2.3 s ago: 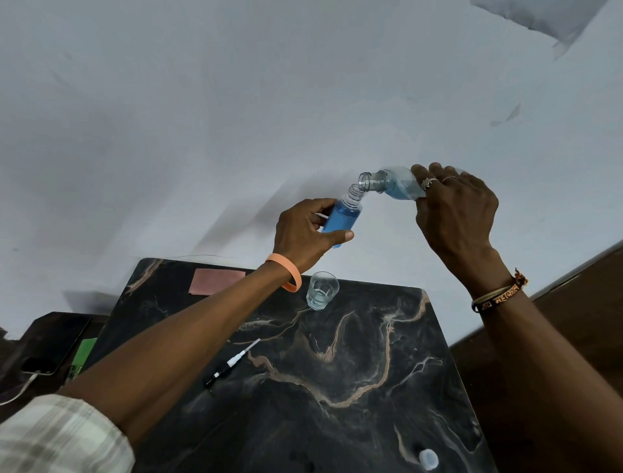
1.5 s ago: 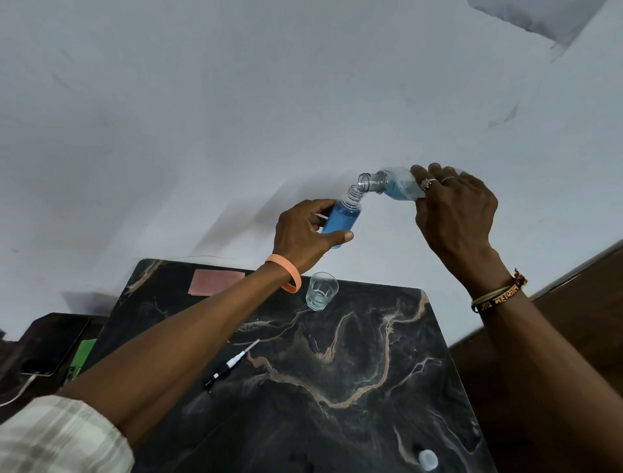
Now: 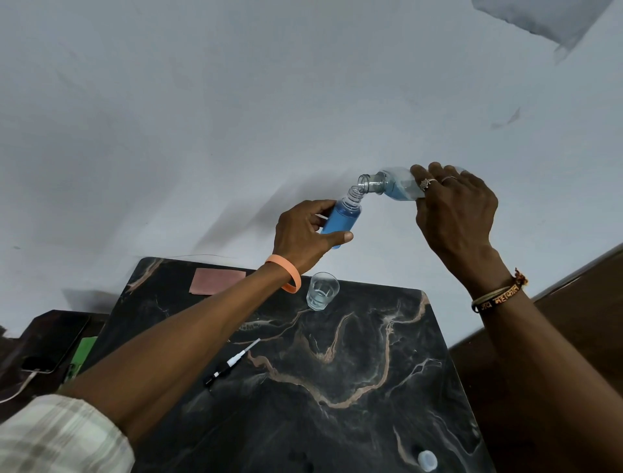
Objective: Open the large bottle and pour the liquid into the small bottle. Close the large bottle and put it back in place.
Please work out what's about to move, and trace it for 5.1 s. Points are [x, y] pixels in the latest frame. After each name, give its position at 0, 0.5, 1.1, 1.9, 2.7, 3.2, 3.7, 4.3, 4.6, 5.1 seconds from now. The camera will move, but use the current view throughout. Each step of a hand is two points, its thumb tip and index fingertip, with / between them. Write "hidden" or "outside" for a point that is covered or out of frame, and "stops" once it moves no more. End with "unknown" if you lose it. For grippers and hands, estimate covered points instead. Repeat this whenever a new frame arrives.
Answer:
large clear mouthwash bottle: [411, 184] [411, 183] [404, 197] [351, 281] [299, 359] [296, 363] [318, 341] [406, 344] [411, 375] [410, 377]
small clear plastic bottle: [344, 216] [343, 215] [340, 216] [320, 273] [274, 360] [271, 369] stops
left hand: [350, 230]/[335, 202] [350, 229]/[335, 202] [346, 230]/[332, 203] [329, 292]/[319, 265] [280, 379]/[277, 356] [275, 385]/[272, 363] [287, 350]/[290, 314] [391, 346]/[401, 325] [397, 379]/[411, 360] [388, 382]/[391, 360]
right hand: [434, 189]/[426, 166] [433, 188]/[424, 165] [410, 208]/[412, 183] [339, 288]/[354, 283] [294, 374]/[306, 364] [293, 377]/[301, 369] [312, 354]/[322, 344] [398, 356]/[407, 352] [402, 383]/[411, 376] [413, 407]/[427, 373]

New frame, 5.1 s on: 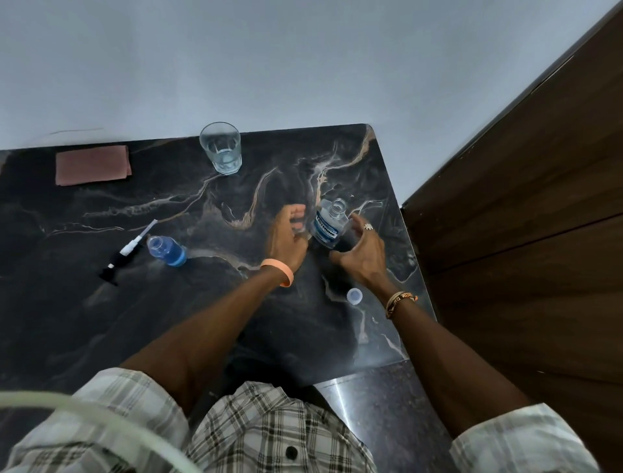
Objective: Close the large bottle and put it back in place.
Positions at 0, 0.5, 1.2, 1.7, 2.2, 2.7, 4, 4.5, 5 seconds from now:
translucent white bottle cap: [354, 295] [353, 297] [371, 213] [339, 198] [338, 199] [335, 200] [335, 208] stops
left hand: [302, 235]/[304, 211] [336, 295]/[350, 285] [364, 224]/[365, 208] [322, 207]/[330, 192] [327, 225]/[332, 196] [331, 227]/[328, 192] [340, 227]/[331, 200] stops
right hand: [331, 254]/[351, 217] [353, 307]/[349, 292] [362, 223]/[370, 202] [335, 207]/[339, 183] [338, 208]/[338, 183] [336, 208]/[332, 188] [331, 212]/[331, 196] [334, 216]/[331, 193] [334, 220]/[326, 200]

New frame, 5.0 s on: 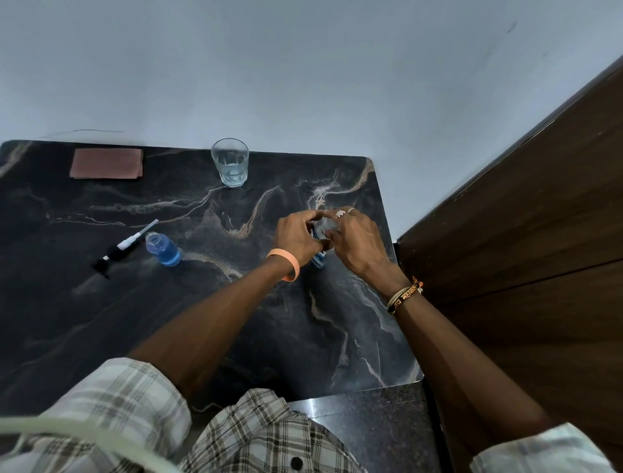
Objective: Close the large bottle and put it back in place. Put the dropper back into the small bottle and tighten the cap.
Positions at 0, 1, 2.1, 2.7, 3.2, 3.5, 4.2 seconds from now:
black and white pump dropper: [124, 246] [124, 246] [121, 241] [105, 148] [147, 185] [145, 210] [146, 222]
left hand: [333, 246]/[328, 218] [203, 213]/[193, 190] [98, 251]/[105, 243] [90, 168]/[100, 153] [124, 175]/[131, 162] [132, 209]/[144, 199] [124, 233]/[147, 213]
right hand: [326, 237]/[321, 217] [203, 178]/[214, 147] [108, 251]/[121, 248] [96, 156]/[113, 143] [138, 178]/[147, 170] [139, 197]/[143, 194] [139, 208]/[147, 206]

